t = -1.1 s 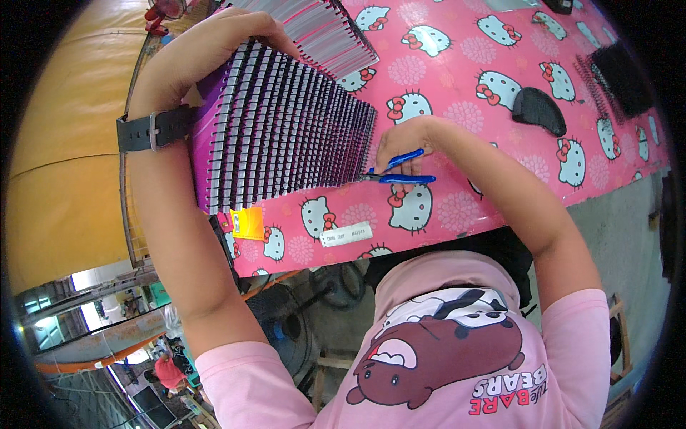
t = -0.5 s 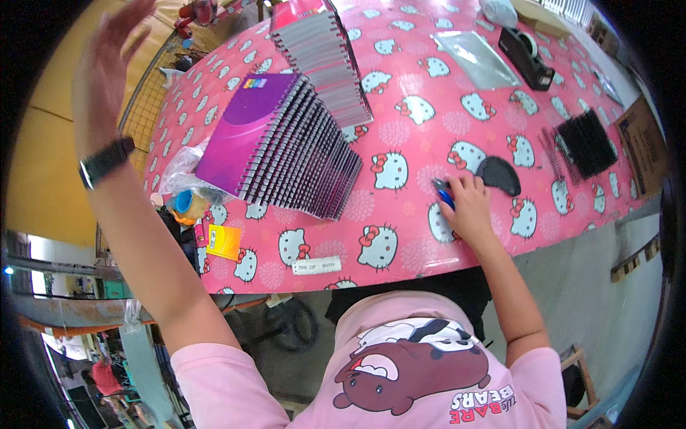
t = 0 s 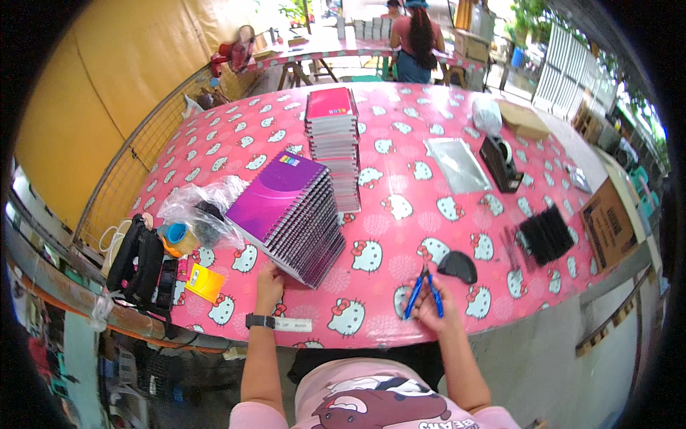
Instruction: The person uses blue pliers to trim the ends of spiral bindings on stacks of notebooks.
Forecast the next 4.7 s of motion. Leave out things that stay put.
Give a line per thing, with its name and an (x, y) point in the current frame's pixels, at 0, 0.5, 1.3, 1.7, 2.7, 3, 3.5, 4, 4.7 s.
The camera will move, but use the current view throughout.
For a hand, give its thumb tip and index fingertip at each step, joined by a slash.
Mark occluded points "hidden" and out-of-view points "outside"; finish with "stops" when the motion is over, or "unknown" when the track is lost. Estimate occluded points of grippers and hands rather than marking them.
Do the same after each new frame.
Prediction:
stack of purple spiral notebooks: (289, 218) (323, 219) (337, 225) (330, 230) (327, 220) stops
blue-handled pliers: (424, 290) (417, 300) (381, 304) (381, 284) (390, 259) (407, 258) (394, 301) (394, 296) (338, 263)
left hand: (278, 279)/(281, 266) (316, 298)/(313, 289) (284, 254)/(284, 247) (298, 274)/(298, 262) (284, 296)/(248, 263) (374, 355)/(368, 340) (391, 308)/(392, 287) (387, 327)/(394, 323) (304, 274)/(281, 253)
right hand: (435, 279)/(424, 279) (429, 290)/(413, 291) (384, 296)/(374, 297) (381, 280)/(376, 281) (401, 279)/(388, 252) (412, 285)/(405, 259) (382, 308)/(375, 278) (380, 305)/(374, 278) (356, 280)/(359, 240)

